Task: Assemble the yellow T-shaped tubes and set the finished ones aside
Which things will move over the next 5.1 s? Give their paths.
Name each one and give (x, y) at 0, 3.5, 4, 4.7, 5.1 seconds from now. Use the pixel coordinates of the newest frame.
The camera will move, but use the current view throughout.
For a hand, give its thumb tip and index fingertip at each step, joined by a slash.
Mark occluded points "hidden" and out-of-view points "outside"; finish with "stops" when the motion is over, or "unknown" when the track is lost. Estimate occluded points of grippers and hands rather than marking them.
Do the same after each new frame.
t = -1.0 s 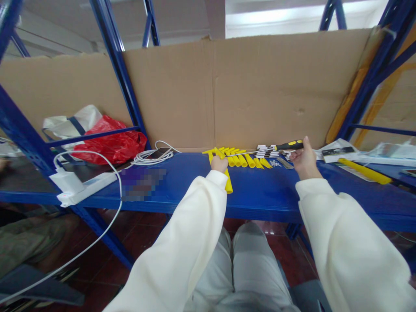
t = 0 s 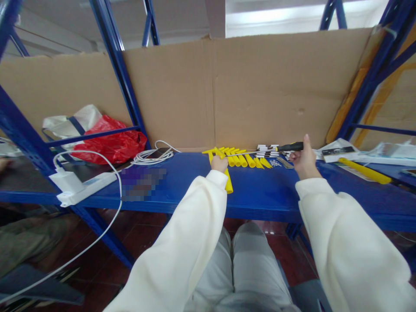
black and yellow screwdriver: (284, 147) (251, 169) stops
yellow T-shaped tube: (228, 176) hidden (228, 169) (238, 162) (240, 161)
right hand: (301, 132)/(302, 144) (254, 171)/(261, 170) (255, 174)/(262, 166) (255, 162)/(260, 164) (277, 165)/(273, 164)

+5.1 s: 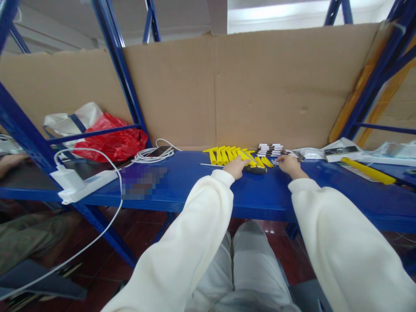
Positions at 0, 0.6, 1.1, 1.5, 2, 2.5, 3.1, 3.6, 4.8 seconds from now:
right hand: (279, 164)/(274, 163) (274, 165)/(272, 165) (276, 165)/(273, 166) (274, 167)/(274, 168) (253, 158)/(258, 161) (250, 161)/(256, 164) (248, 160)/(256, 159) (250, 160)/(257, 159) (252, 162)/(256, 164)

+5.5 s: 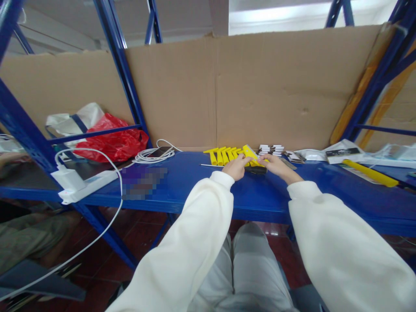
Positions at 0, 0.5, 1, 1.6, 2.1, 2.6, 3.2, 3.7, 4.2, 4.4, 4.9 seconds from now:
yellow T-shaped tube: (248, 157) (246, 159) (246, 157) (241, 156) (237, 156) (237, 155) (237, 155) (237, 156) (237, 156) (237, 156) (242, 171)
right hand: (251, 158)/(256, 164) (250, 159)/(258, 165) (250, 156)/(259, 162) (282, 163)/(278, 164) (281, 165)/(276, 165) (280, 166)/(276, 166) (277, 167)/(277, 168) (275, 168)/(274, 169) (276, 168)/(272, 170) (273, 163)/(269, 164) (254, 155)/(262, 154)

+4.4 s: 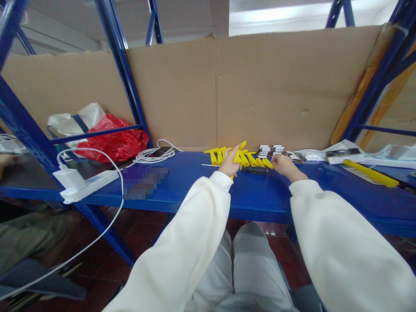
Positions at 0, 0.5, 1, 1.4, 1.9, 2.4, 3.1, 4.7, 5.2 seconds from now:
black and yellow screwdriver: (252, 170) (252, 170) (252, 170) (252, 170) (252, 170) (252, 169) (266, 152) (303, 151) (303, 151)
yellow T-shaped tube: (237, 156) (242, 171) (244, 171) (244, 171) (244, 170) (231, 164) (230, 164) (234, 167) (234, 167)
left hand: (240, 165)/(240, 144) (250, 170)/(249, 151) (251, 172)/(252, 152) (251, 173)/(253, 152) (253, 170)/(254, 151) (238, 154)/(229, 144) (236, 154)/(226, 145) (241, 162)/(235, 152) (241, 162)/(236, 151)
right hand: (273, 163)/(269, 164) (254, 155)/(262, 154) (253, 155)/(261, 154) (252, 155)/(259, 154) (253, 151)/(256, 151) (259, 176)/(258, 172) (269, 144)/(277, 148) (326, 145)/(320, 148) (325, 148)/(322, 149)

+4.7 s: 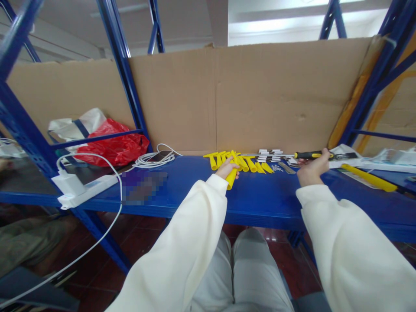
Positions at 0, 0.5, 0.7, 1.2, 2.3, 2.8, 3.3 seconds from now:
black and yellow screwdriver: (300, 155) (300, 155) (300, 155) (300, 155) (291, 153) (290, 153) (288, 151)
left hand: (240, 166)/(234, 156) (240, 166)/(235, 155) (242, 164)/(235, 155) (240, 167)/(233, 156) (236, 166)/(230, 148) (236, 164)/(228, 147) (234, 162)/(225, 147)
right hand: (323, 150)/(318, 152) (322, 152)/(319, 153) (322, 151)/(320, 153) (322, 152)/(320, 152) (315, 149)/(305, 151) (310, 149)/(305, 152) (308, 151)/(299, 148)

